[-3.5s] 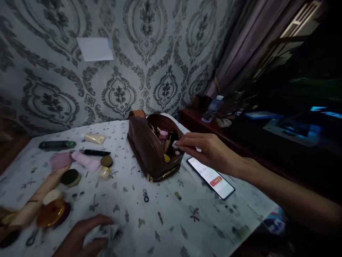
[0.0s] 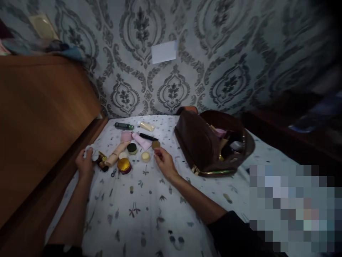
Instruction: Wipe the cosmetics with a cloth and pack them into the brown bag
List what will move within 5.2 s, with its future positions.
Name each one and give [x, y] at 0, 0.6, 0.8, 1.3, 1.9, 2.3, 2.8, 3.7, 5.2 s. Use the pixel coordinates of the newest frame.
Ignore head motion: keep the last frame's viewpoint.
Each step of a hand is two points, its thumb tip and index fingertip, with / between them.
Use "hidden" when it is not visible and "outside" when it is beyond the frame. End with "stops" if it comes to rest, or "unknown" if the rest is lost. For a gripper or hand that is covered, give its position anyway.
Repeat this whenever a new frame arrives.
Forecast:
white wiping cloth: [91, 151] [87, 152] [97, 154] [134, 163] [129, 160] [131, 164] [141, 169] [134, 168] [137, 168]
red jar with gold lid: [124, 166] [124, 164] [128, 165] [131, 166] [136, 167] [141, 171] [149, 171] [144, 167] [145, 170]
left hand: [92, 147]/[92, 148] [93, 147]/[89, 143] [103, 149]/[102, 143] [138, 167]/[138, 161] [133, 161]/[133, 160] [135, 162]/[134, 168] [141, 174]/[146, 170] [137, 164]/[141, 167] [142, 171]/[144, 165]
right hand: [156, 155]/[153, 149] [123, 173]/[124, 158] [126, 173]/[127, 161] unknown

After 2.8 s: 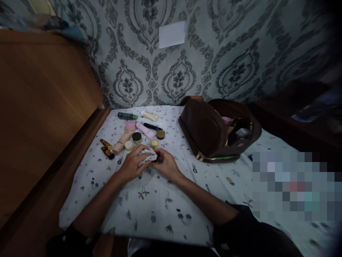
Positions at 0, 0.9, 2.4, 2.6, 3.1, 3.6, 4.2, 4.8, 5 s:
white wiping cloth: [150, 155] [142, 154] [145, 154] [144, 159] [148, 156] [144, 165] [146, 161] [151, 155] [153, 154]
red jar with gold lid: [157, 158] [152, 154] [153, 157] [153, 155] [156, 156] [151, 162] [153, 158] [155, 161] [159, 157]
left hand: [150, 159]/[154, 156] [146, 151]/[148, 154] [150, 157]/[151, 152] [151, 155]/[146, 157] [155, 159]/[147, 159] [147, 150]/[147, 157] [159, 170]/[154, 149] [154, 163]/[155, 152] [151, 161]/[157, 153]
right hand: [149, 164]/[151, 153] [154, 159]/[155, 149] [151, 162]/[155, 145] [150, 162]/[154, 144] [150, 164]/[154, 150] [147, 171]/[148, 157] [152, 159]/[153, 154] [157, 152]/[155, 152] [158, 149]/[156, 152]

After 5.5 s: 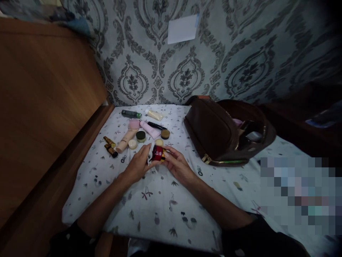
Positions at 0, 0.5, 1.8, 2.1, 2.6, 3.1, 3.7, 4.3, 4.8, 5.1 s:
white wiping cloth: [150, 153] [152, 165] hidden [151, 171] [151, 169] [149, 168] [146, 166] [152, 166] [143, 165] [105, 157]
red jar with gold lid: [158, 153] [159, 154] [161, 158] [160, 158] [174, 155] [263, 98] [250, 106] [238, 113] hidden hidden
left hand: [160, 160]/[156, 146] [159, 160]/[157, 155] unknown
right hand: [164, 152]/[162, 148] [159, 161]/[159, 147] [155, 163]/[156, 148] [156, 162]/[154, 148] [167, 161]/[169, 141] [246, 107]/[252, 89] [218, 114]/[218, 110] [254, 82]/[241, 93] [167, 165]/[171, 172] [161, 163]/[165, 169]

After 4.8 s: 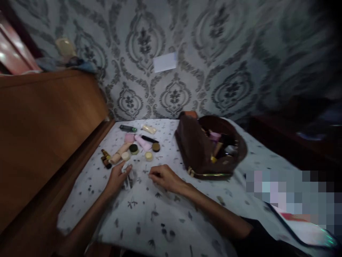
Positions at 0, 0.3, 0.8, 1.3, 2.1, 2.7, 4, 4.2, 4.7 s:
white wiping cloth: [129, 176] [97, 168] [119, 136] [126, 133] [135, 173] [145, 177] [143, 183] [144, 184] [148, 180]
pink round jar: [130, 137] [130, 137] [130, 137] [130, 137] [150, 166] [151, 178] [151, 168] [154, 170] [154, 172]
left hand: [132, 165]/[132, 166] [100, 156]/[101, 159] [122, 137]/[119, 139] [134, 132]/[129, 133] [132, 157]/[136, 155] [151, 169]/[154, 165] [149, 167]/[152, 170] [150, 168]/[154, 176] unknown
right hand: [149, 176]/[152, 183] [144, 174]/[148, 181] [146, 177]/[146, 181] [147, 178]/[147, 181] [151, 169]/[154, 162] [146, 185]/[147, 171] [148, 180]/[151, 159] [149, 181]/[151, 158] [150, 180]/[150, 164]

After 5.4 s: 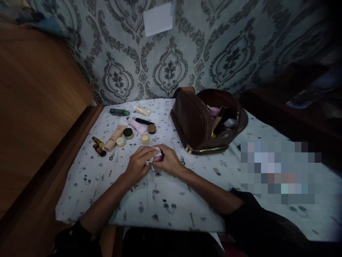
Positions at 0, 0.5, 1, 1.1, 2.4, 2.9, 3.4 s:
white wiping cloth: [153, 155] [147, 156] [157, 158] [157, 156] hidden [162, 167] hidden
pink round jar: [158, 154] [156, 152] [156, 150] [156, 150] [160, 149] [216, 119] [215, 97]
left hand: [153, 160]/[161, 151] [149, 152]/[153, 147] [155, 163]/[164, 155] [156, 163]/[164, 155] unknown
right hand: [152, 161]/[151, 150] [150, 159]/[153, 148] [156, 157]/[153, 148] [155, 159]/[151, 147] [157, 163]/[158, 141] [207, 134]/[211, 109] [211, 106]/[214, 94]

